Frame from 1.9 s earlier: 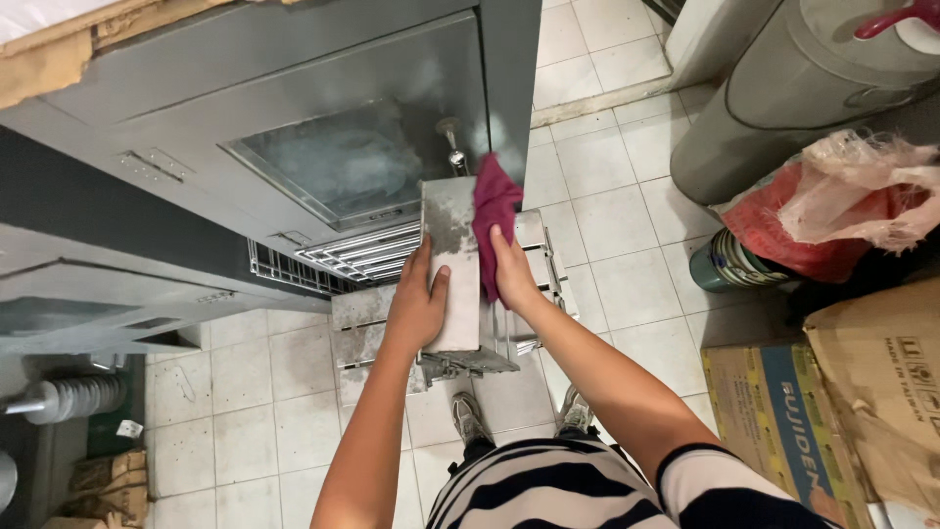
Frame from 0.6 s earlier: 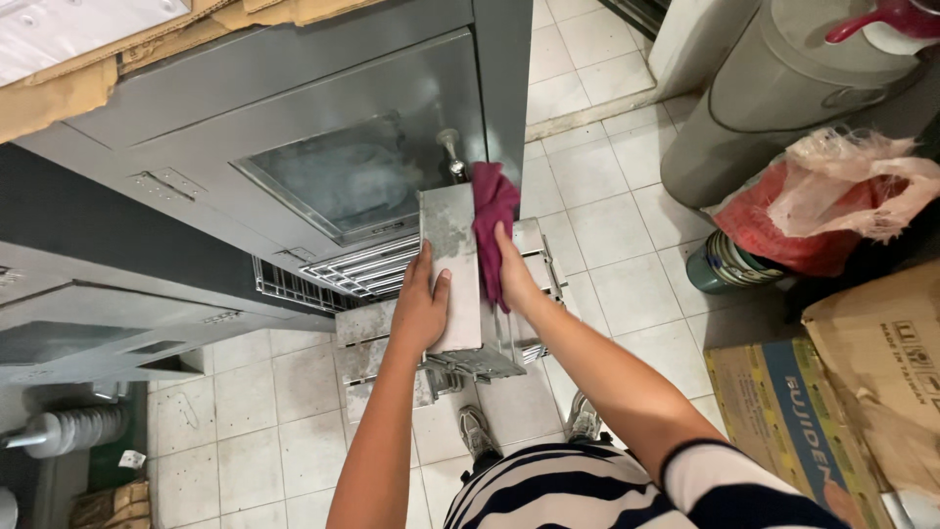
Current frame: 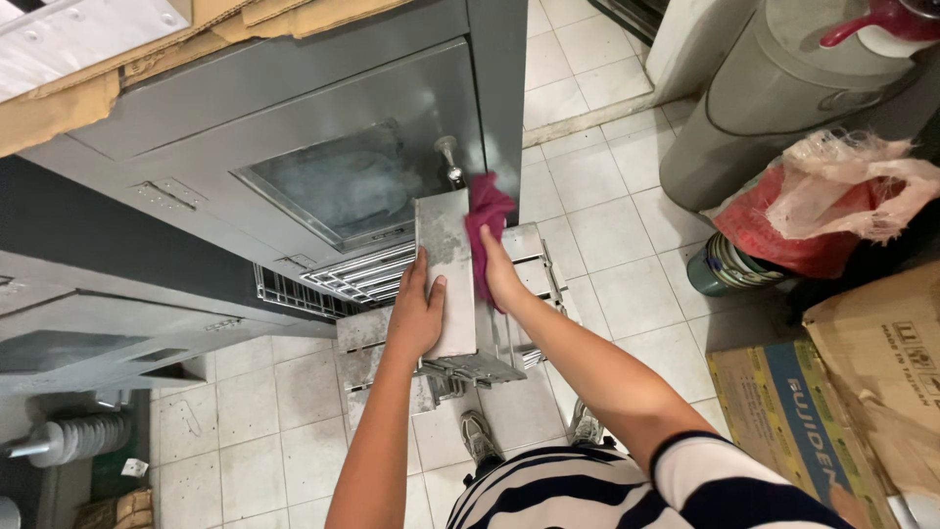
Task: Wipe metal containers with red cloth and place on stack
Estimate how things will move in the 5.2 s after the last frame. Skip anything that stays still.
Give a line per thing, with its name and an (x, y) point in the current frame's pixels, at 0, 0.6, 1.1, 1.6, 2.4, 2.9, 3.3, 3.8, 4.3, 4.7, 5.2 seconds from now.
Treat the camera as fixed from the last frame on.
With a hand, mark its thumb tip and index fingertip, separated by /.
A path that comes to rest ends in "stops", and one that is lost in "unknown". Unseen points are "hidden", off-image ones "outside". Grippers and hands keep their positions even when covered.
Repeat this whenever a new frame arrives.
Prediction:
dark red cloth: (488, 223) (507, 245) (520, 291) (538, 334) (485, 255) (483, 244) (471, 213) (467, 216) (530, 262) (542, 277) (522, 253)
metal triple loaf pan with lids: (452, 285) (464, 280) (471, 277) (479, 284) (494, 294) (485, 304) (490, 295) (490, 294) (473, 274) (485, 284) (485, 278)
left hand: (442, 286)/(424, 258) (456, 284)/(436, 254) (465, 281)/(447, 250) (475, 281)/(456, 250) (492, 301)/(481, 308) (458, 266)/(450, 267) (465, 269)/(460, 272) (470, 267)/(461, 269) (481, 277)/(450, 243) (505, 288)/(485, 258) (502, 285)/(486, 256)
right hand: (473, 230)/(466, 224) (493, 248)/(480, 254) (507, 284)/(491, 298) (538, 331)/(517, 332) (503, 279)/(500, 249) (489, 316)/(483, 279) (486, 233)/(479, 207) (484, 239)/(473, 209) (526, 277)/(536, 252) (542, 279)/(546, 259) (505, 244)/(492, 242)

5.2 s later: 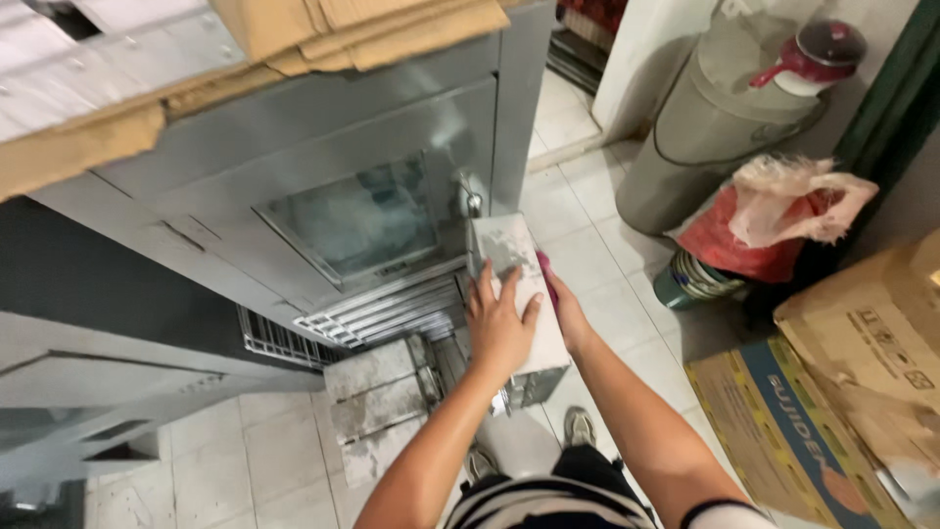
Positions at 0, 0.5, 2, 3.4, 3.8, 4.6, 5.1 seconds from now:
dark red cloth: (548, 276) (555, 365) (609, 283) (690, 352) (673, 399) (862, 296) (869, 275)
metal triple loaf pan with lids: (521, 301) (511, 296) (553, 282) (575, 317) (581, 305) (714, 173) (717, 207)
left hand: (541, 307)/(519, 280) (530, 303)/(507, 276) (545, 285)/(527, 272) (503, 381)/(477, 381) (492, 379)/(457, 355) (577, 203)/(575, 201) (623, 136)/(631, 161)
right hand: (533, 269)/(515, 268) (546, 339)/(534, 356) (591, 303)/(588, 288) (671, 325)/(660, 337) (685, 331)/(667, 343) (905, 238)/(867, 235) (907, 194)/(786, 235)

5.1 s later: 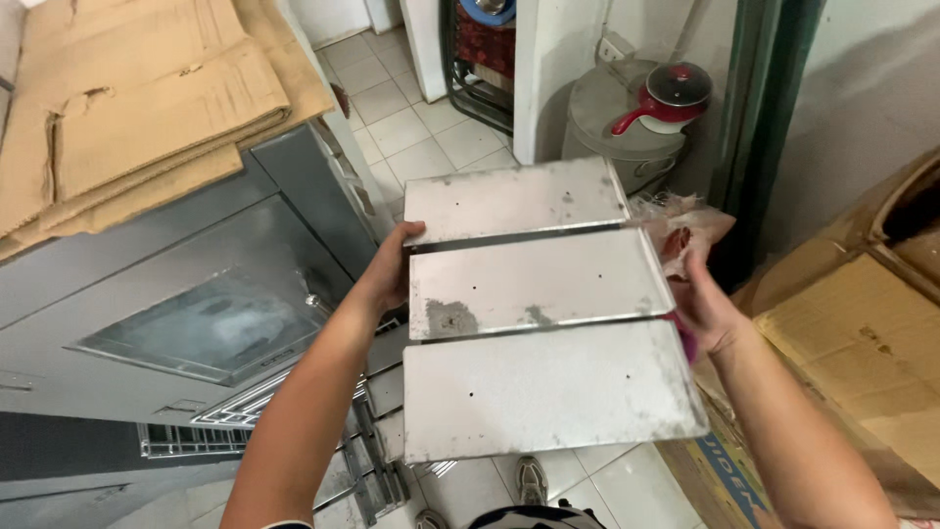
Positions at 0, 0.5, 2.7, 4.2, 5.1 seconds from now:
dark red cloth: (686, 341) (660, 370) (302, 189) (297, 88) (272, 5)
metal triple loaf pan with lids: (538, 287) (527, 307) (75, 109) (61, 66) outside
left hand: (424, 235)/(444, 253) (429, 229)/(438, 249) (269, 514)/(271, 499) (47, 219)/outside (2, 103)/outside
right hand: (697, 261)/(618, 301) (645, 318)/(615, 326) (271, 125)/(311, 122) (274, 65)/(282, 16) outside

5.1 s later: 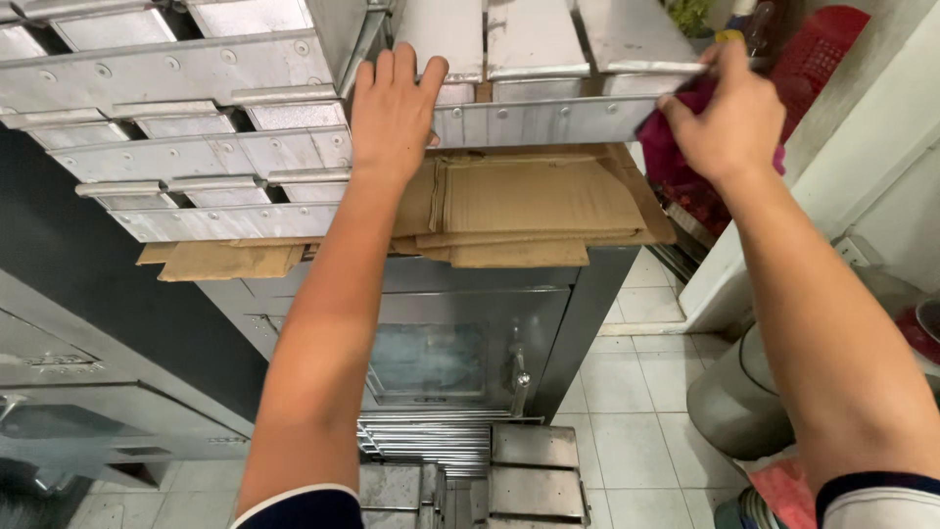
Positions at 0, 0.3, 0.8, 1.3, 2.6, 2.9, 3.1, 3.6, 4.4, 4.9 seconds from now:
dark red cloth: (679, 147) (634, 152) (621, 148) (615, 132) (608, 116) (692, 167) (718, 372) outside outside outside
metal triple loaf pan with lids: (535, 59) (512, 94) (507, 89) (505, 74) (503, 62) (503, 70) (503, 70) hidden hidden hidden
left hand: (434, 145)/(431, 79) (414, 141)/(425, 113) (420, 121)/(434, 101) (446, 95)/(452, 79) (465, 132)/(471, 122) (480, 334)/(484, 327) unknown
right hand: (667, 108)/(710, 75) (624, 127)/(652, 101) (612, 129)/(642, 105) (605, 108)/(630, 84) (595, 94)/(624, 35) (724, 163)/(743, 145) (786, 471)/(770, 484) outside outside outside

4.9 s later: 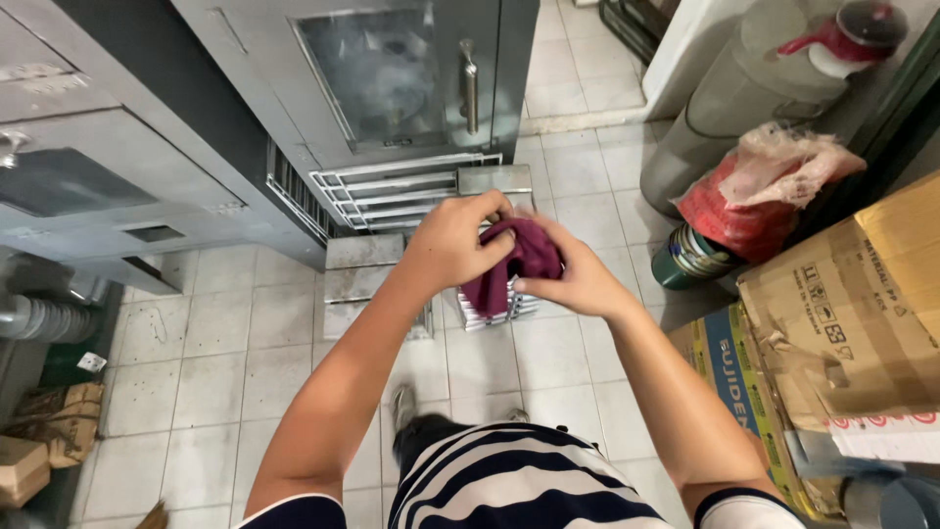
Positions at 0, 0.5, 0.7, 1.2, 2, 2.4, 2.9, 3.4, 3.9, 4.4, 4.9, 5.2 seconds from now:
dark red cloth: (514, 259) (408, 246) (391, 241) (363, 226) (449, 157) (376, 121) (391, 156) (387, 170) (348, 179) (382, 195) (378, 188) (380, 203)
left hand: (509, 248)/(509, 230) (352, 203)/(368, 182) (330, 213)/(351, 187) (385, 254)/(386, 194) (325, 181)/(323, 172) (216, 107)/(241, 117) (254, 156)/(233, 118) (243, 160)/(239, 142) (212, 155)/(200, 132) (245, 195)/(251, 184) (246, 214)/(225, 186) (258, 217)/(250, 206)
right hand: (523, 291)/(526, 219) (463, 241)/(446, 217) (430, 238)/(405, 201) (366, 181)/(346, 147) (551, 93)/(541, 64) (573, 63)/(571, 64) (559, 95)/(564, 66) (570, 94)/(560, 105) (499, 128)/(502, 111) (533, 137)/(526, 136) (540, 144)/(539, 134) (521, 150)/(519, 142)

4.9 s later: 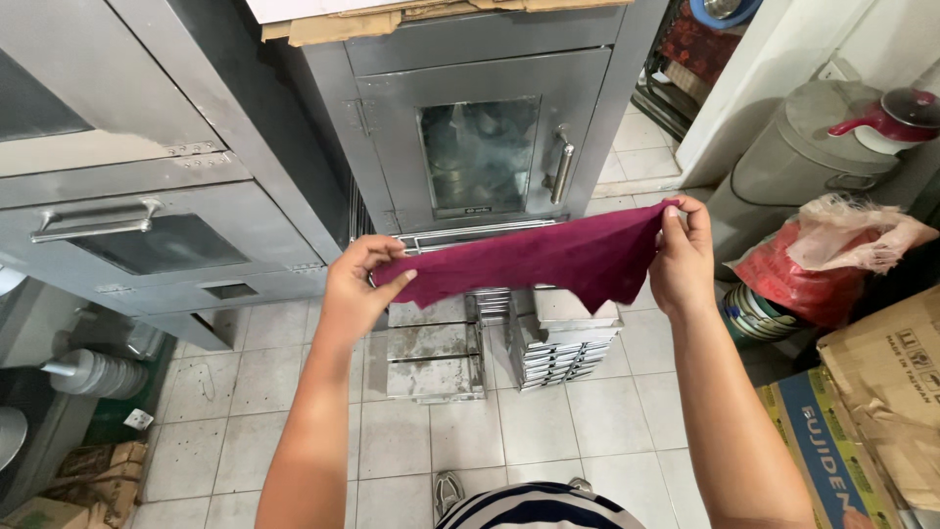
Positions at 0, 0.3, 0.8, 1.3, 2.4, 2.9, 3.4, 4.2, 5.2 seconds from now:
dark red cloth: (529, 257) (520, 270) (519, 270) (512, 260) (492, 303) (456, 335) (473, 273) (480, 245) (527, 320)
left hand: (414, 280)/(403, 255) (401, 281)/(396, 271) (401, 289)/(394, 278) (401, 263)/(365, 215) (402, 289)/(393, 267) (382, 299)/(369, 281) (368, 297)/(357, 284) (333, 263)/(337, 257) (532, 309)/(528, 279)
right hand: (673, 219)/(673, 210) (657, 225)/(655, 218) (648, 233)/(645, 227) (644, 231)/(649, 223) (580, 287)/(595, 263) (542, 332)/(550, 308) (584, 241)/(582, 222) (615, 189)/(619, 177) (560, 284)/(537, 287)

